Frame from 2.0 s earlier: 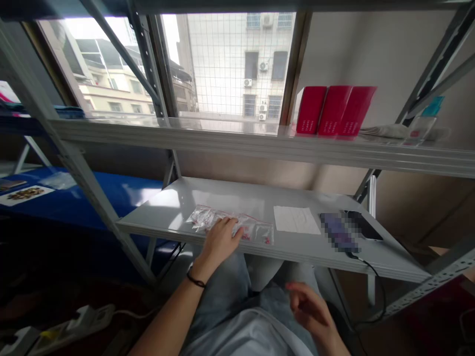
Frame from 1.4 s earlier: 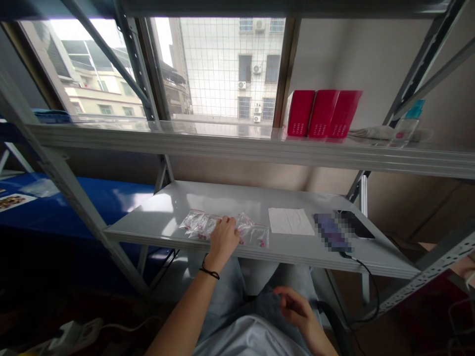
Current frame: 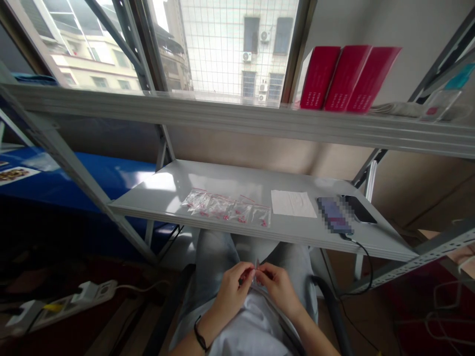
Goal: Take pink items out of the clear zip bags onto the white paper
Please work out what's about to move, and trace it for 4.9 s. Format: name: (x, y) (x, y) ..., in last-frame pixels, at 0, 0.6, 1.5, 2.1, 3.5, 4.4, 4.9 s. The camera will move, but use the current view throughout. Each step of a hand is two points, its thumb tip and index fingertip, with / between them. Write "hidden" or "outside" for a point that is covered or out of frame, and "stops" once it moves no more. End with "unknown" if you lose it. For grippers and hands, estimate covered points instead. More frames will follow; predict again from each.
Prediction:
small clear zip bag: (253, 272) (255, 272) (252, 274) (253, 274) (257, 283) (232, 241) (240, 217)
left hand: (254, 271)/(257, 271) (255, 271)/(261, 269) (254, 269)/(255, 281) (250, 275)/(252, 286) (259, 286)/(256, 295) (241, 234)/(240, 229) unknown
right hand: (255, 270)/(255, 280) (254, 270)/(254, 281) (251, 275)/(252, 286) (254, 275)/(256, 286) (261, 283)/(254, 269) (258, 251)/(256, 249) (260, 254)/(251, 250)

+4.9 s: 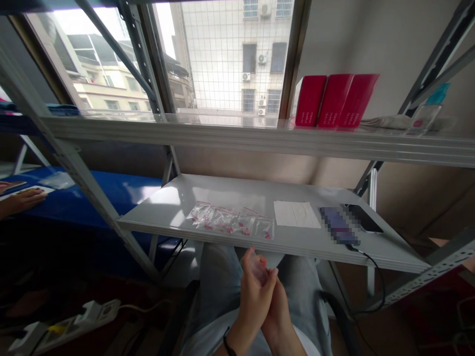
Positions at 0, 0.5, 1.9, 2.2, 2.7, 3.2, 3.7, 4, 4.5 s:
small clear zip bag: (245, 229) (250, 209) (242, 195) stops
small clear zip bag: hidden hidden (248, 223) (244, 219) (242, 221) (247, 265) (256, 291) (256, 289) (259, 279)
small pink items: hidden hidden (244, 231) (244, 232) (245, 234) (242, 279) hidden hidden hidden
right hand: (266, 267)/(257, 263) (280, 262)/(282, 276) (284, 203)/(284, 205) (285, 200)/(284, 203) (268, 237)/(265, 235) (264, 235)/(262, 233) (260, 283)/(261, 290) (258, 287)/(260, 295) (263, 278)/(262, 284)

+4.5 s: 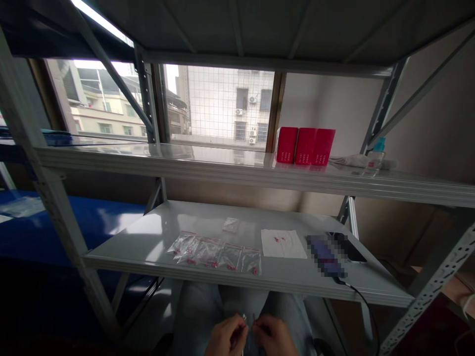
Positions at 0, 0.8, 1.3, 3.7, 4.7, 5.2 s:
small clear zip bag: (246, 328) (248, 333) (247, 331) (243, 326) (212, 314) (226, 311)
right hand: (251, 328)/(250, 336) (245, 334)/(246, 342) (246, 331)/(246, 344) (239, 334)/(239, 341) (240, 316)/(237, 315) (244, 311)/(236, 306)

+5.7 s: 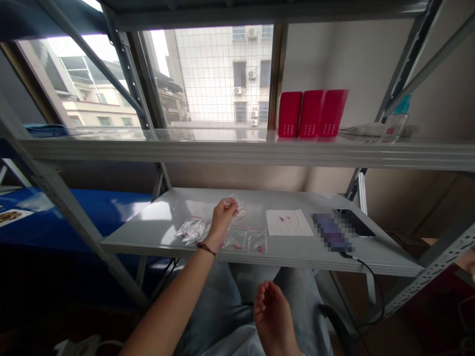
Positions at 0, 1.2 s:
left hand: (238, 205)/(237, 205) (263, 258)/(269, 250)

